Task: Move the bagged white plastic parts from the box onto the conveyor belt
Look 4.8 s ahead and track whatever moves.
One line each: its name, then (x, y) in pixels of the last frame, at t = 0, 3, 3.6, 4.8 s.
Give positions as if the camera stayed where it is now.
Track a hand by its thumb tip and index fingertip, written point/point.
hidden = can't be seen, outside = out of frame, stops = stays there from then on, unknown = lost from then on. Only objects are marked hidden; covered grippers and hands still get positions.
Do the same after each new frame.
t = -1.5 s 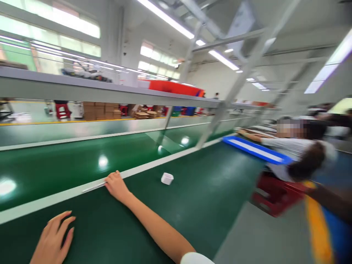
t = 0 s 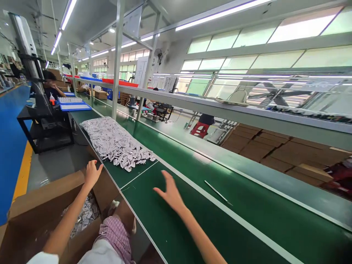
clear plastic bag of white parts: (107, 136) (113, 129) (109, 129) (110, 127)
left hand: (100, 165)/(96, 163) (108, 151)/(106, 153) (105, 153)/(104, 156) (108, 156)/(106, 159)
right hand: (156, 187)/(162, 171) (140, 178)/(142, 165) (106, 156)/(107, 149) (104, 152)/(105, 143)

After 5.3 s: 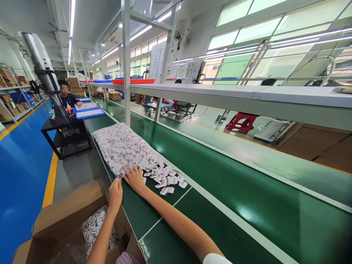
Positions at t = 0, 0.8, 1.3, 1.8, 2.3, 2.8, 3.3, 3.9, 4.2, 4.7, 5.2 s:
pile of loose white plastic parts: (161, 177) (161, 175) (163, 176) (161, 175) (160, 175) (154, 171) (156, 170) (157, 169) (157, 169) (156, 170) (148, 170)
left hand: (123, 179)/(121, 182) (120, 180)/(116, 183) (118, 179)/(112, 178) (119, 180)/(114, 178) (124, 178)/(115, 171) (122, 176)/(119, 168) stops
right hand: (123, 176)/(124, 166) (121, 169)/(123, 157) (130, 172)/(131, 167) (112, 163)/(113, 156) (149, 187)/(154, 167) (129, 179)/(132, 166) (127, 167)/(127, 161) (115, 148)/(120, 140) (122, 169)/(127, 155) (119, 164)/(121, 154) unknown

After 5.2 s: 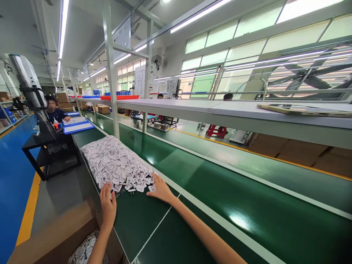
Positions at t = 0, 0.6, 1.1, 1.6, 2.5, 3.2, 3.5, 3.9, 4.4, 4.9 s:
pile of loose white plastic parts: (138, 181) (127, 182) (128, 181) (127, 184) (127, 184) (126, 178) (127, 182) (133, 177) (131, 181) (128, 179)
left hand: (113, 191)/(111, 182) (112, 190)/(113, 182) (116, 163)/(114, 164) (115, 167)/(115, 162) (126, 188)/(124, 182) (120, 174)/(119, 167) (114, 175)/(110, 169) (115, 181)/(114, 177) (122, 200)/(122, 192) (130, 188)/(126, 182)

